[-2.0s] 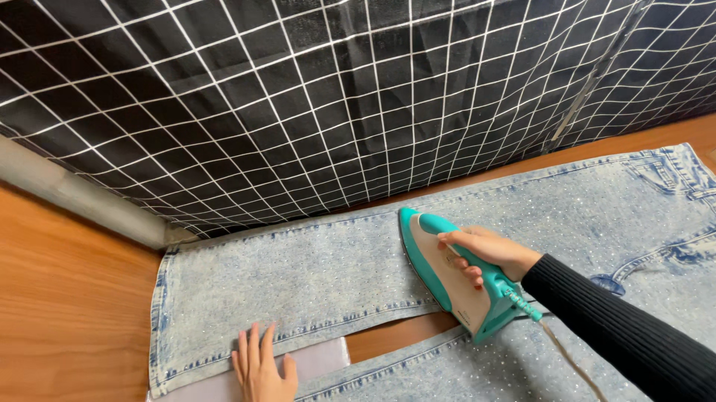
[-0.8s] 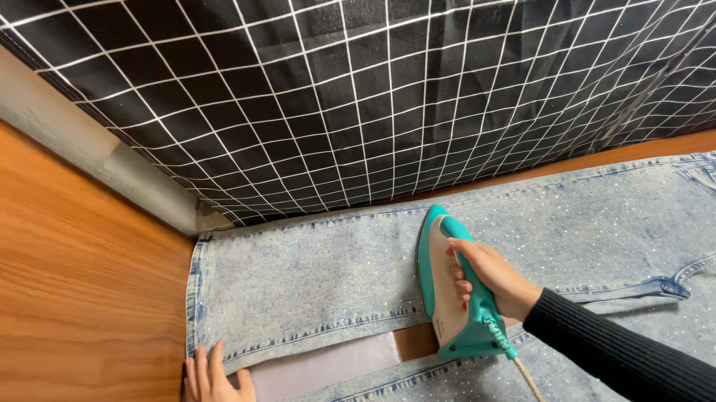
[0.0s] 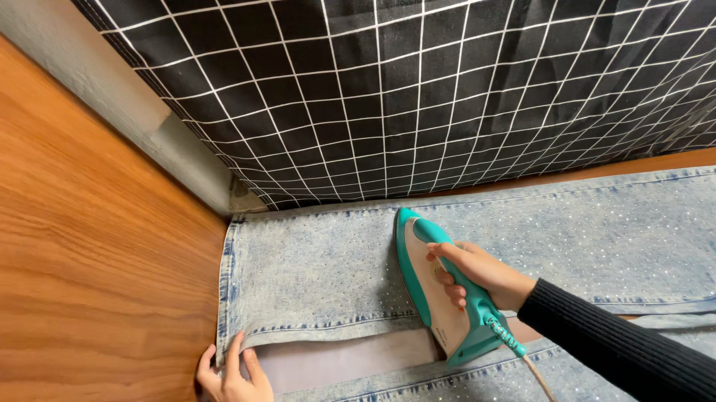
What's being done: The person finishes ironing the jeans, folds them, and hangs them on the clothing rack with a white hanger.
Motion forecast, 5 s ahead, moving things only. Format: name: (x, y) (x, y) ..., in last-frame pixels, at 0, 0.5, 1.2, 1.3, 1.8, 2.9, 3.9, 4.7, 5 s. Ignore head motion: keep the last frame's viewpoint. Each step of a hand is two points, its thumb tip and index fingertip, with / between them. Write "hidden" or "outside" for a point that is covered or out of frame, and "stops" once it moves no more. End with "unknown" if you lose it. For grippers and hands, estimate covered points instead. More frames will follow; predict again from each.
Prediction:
teal and white iron: (445, 290) (414, 290) (379, 304) (374, 306) (351, 314) (302, 306) (284, 315) (284, 284) (284, 304)
left hand: (244, 348)/(239, 336) (235, 354)/(229, 338) (233, 359)/(232, 338) (233, 359)/(231, 338) (231, 361)/(228, 340) (234, 362)/(226, 341) (224, 366)/(222, 342) (228, 362)/(228, 339) (223, 367)/(222, 347)
right hand: (428, 246)/(432, 263) (397, 245)/(400, 261) (362, 259)/(365, 274) (357, 262)/(362, 276) (334, 267)/(339, 282) (281, 264)/(289, 279) (263, 309)/(285, 311) (252, 259)/(261, 276) (251, 286)/(262, 298)

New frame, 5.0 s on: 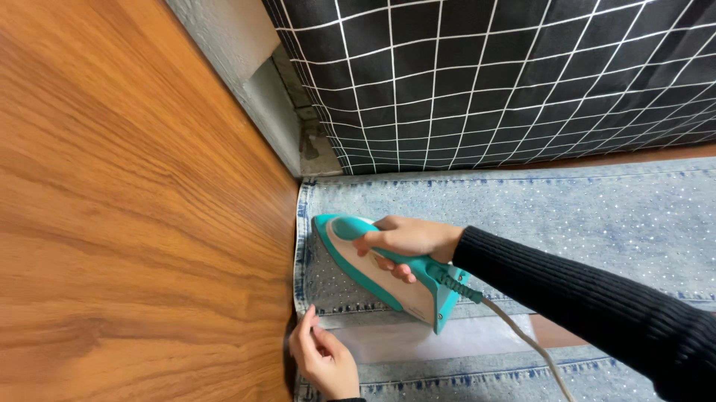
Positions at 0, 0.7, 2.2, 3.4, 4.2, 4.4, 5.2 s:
teal and white iron: (392, 270) (486, 270) outside outside outside stops
light blue sparkly jeans: (554, 223) (554, 223) (554, 223) (554, 223) (554, 223) (554, 223) outside
left hand: (313, 330)/(312, 309) (397, 293)/(383, 264) (635, 325)/(627, 289) (689, 333)/(673, 295) (694, 336)/(683, 298) (686, 335)/(674, 297) outside
right hand: (357, 248)/(366, 262) (475, 230)/(462, 238) outside outside outside outside outside

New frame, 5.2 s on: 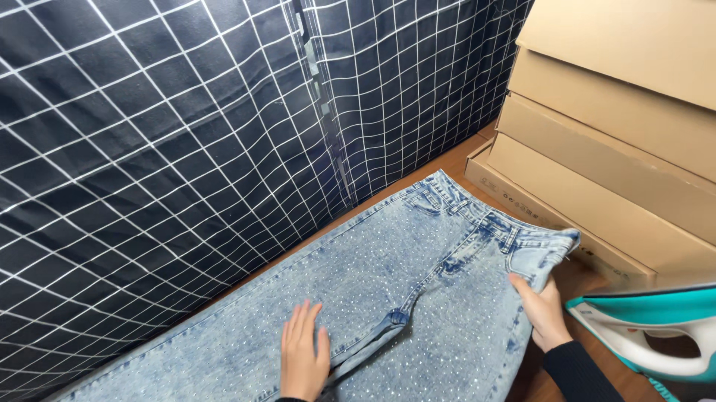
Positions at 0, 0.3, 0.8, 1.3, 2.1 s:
light blue sparkly jeans: (375, 290) (377, 292) (384, 295) (390, 297) (426, 347)
left hand: (321, 332)/(321, 305) (345, 275)/(348, 257) (383, 222)/(370, 183) (384, 198)/(391, 193) outside

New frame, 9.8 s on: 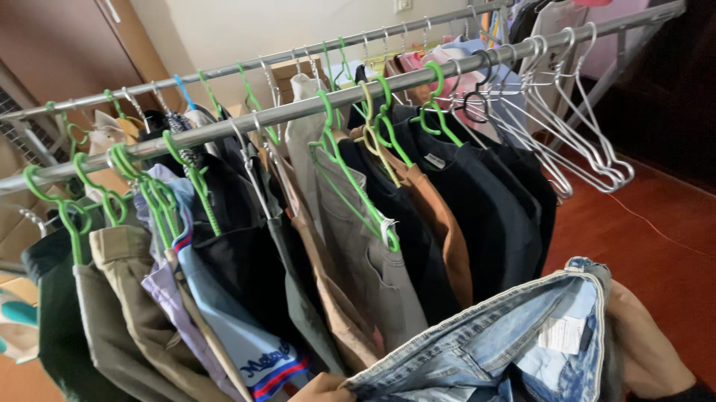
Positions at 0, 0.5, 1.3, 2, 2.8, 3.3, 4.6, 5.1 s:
light blue sparkly jeans: (503, 352) (559, 303) (576, 309) (505, 356) (469, 383) (461, 392) outside outside
white wire hanger: hidden hidden hidden (526, 126) (532, 130) (605, 159) hidden hidden
left hand: (350, 396)/(347, 392) (387, 295)/(405, 296) (479, 286)/(481, 274) (447, 302)/(450, 283) (377, 312)/(376, 297) (380, 303)/(380, 281) outside outside
right hand: (571, 277)/(575, 296) (673, 282)/(650, 263) (664, 251)/(647, 267) (544, 159)/(526, 152) (535, 133)/(524, 145) (614, 172)/(599, 191) unknown

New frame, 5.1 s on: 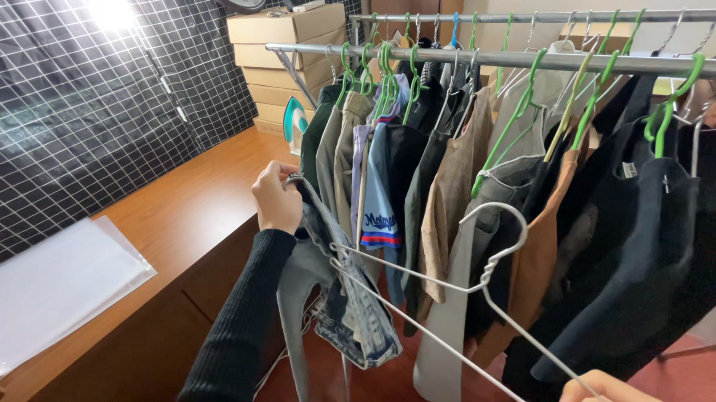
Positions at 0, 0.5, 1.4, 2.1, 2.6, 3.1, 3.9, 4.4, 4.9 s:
light blue sparkly jeans: (330, 290) (343, 310) (410, 315) (419, 301) (415, 267) (441, 288) (464, 300) (501, 320) (510, 329)
white wire hanger: hidden (460, 283) (476, 263) (493, 278) (577, 275) (538, 192) (446, 219) (488, 270) (517, 266)
left hand: (283, 187)/(295, 174) (314, 194)/(330, 188) (392, 217)/(414, 214) (442, 234)/(464, 226) (479, 234)/(478, 203) (445, 194)/(419, 199) (380, 222)/(366, 220) (418, 267)/(404, 258) (443, 275)/(424, 274)

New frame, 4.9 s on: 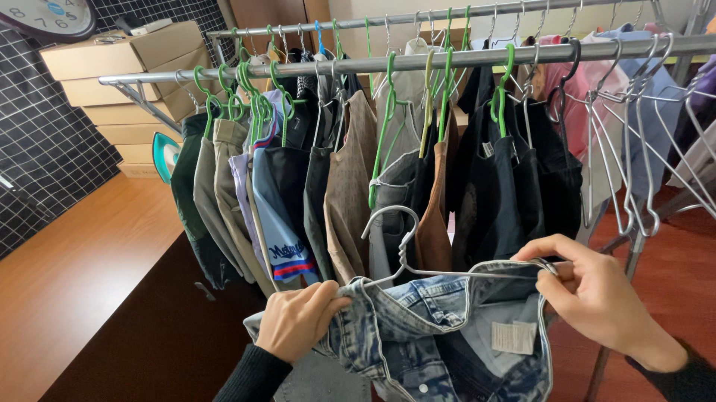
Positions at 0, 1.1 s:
light blue sparkly jeans: (420, 335) (442, 326)
white wire hanger: (412, 268) (386, 263)
left hand: (347, 299)/(328, 304) (332, 300)/(314, 306)
right hand: (548, 278)/(520, 264) (602, 228)/(593, 254)

